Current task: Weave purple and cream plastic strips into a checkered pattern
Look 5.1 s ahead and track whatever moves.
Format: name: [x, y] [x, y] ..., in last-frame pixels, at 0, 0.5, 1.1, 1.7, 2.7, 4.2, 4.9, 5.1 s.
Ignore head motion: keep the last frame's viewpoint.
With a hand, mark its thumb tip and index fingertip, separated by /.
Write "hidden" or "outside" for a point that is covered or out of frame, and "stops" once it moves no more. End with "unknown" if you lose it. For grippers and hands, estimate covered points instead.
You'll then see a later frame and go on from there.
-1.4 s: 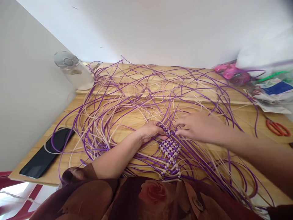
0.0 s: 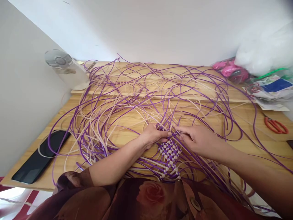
right hand: [183, 134]/[176, 134] [171, 139]/[166, 129] [181, 125]/[181, 126] [176, 122]/[170, 124] [175, 138]/[179, 145] [172, 142]/[170, 144] [174, 131]/[175, 133] [174, 131]/[176, 133]

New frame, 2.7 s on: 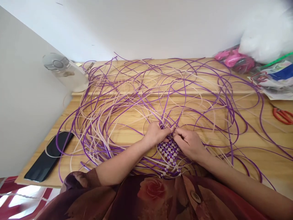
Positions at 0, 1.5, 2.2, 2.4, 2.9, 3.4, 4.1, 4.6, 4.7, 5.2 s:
right hand: [175, 134]/[180, 141] [171, 138]/[169, 140] [174, 127]/[175, 129] [174, 127]/[177, 129] unknown

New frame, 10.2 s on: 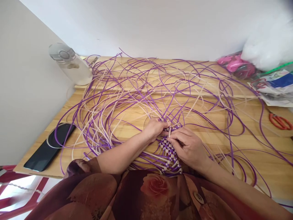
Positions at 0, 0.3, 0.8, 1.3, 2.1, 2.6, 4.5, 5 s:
left hand: [174, 124]/[171, 123] [178, 127]/[173, 126] [174, 124]/[171, 127] [179, 126]/[174, 125] [173, 127]/[171, 124] [169, 123]/[168, 120] [167, 124]/[167, 122] [170, 122]/[169, 120]
right hand: [171, 138]/[170, 141] [172, 134]/[170, 136] [172, 134]/[172, 142] [188, 114]/[191, 117] [168, 118]/[167, 119] [174, 115]/[174, 118] [178, 110]/[176, 107] [177, 109]/[170, 108]

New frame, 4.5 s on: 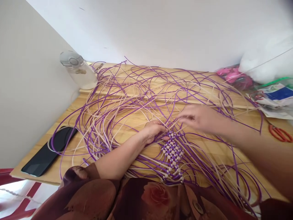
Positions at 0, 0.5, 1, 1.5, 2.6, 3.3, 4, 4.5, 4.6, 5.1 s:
left hand: [169, 132]/[168, 129] [171, 129]/[171, 127] [175, 128]/[171, 129] [174, 128]/[169, 129] [176, 130]/[171, 128] [177, 133]/[171, 129] [172, 132]/[169, 126] [175, 131]/[171, 128] stops
right hand: [179, 118]/[178, 115] [179, 117]/[172, 116] [181, 120]/[172, 114] [198, 122]/[198, 122] [173, 134]/[169, 129] [177, 121]/[171, 121] [180, 128]/[181, 132] [172, 134]/[172, 140] [172, 135]/[173, 142] [173, 139]/[176, 144]

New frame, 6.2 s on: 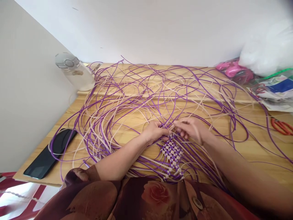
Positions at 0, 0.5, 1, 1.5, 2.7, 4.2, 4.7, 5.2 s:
right hand: [173, 122]/[178, 127] [179, 134]/[176, 127] unknown

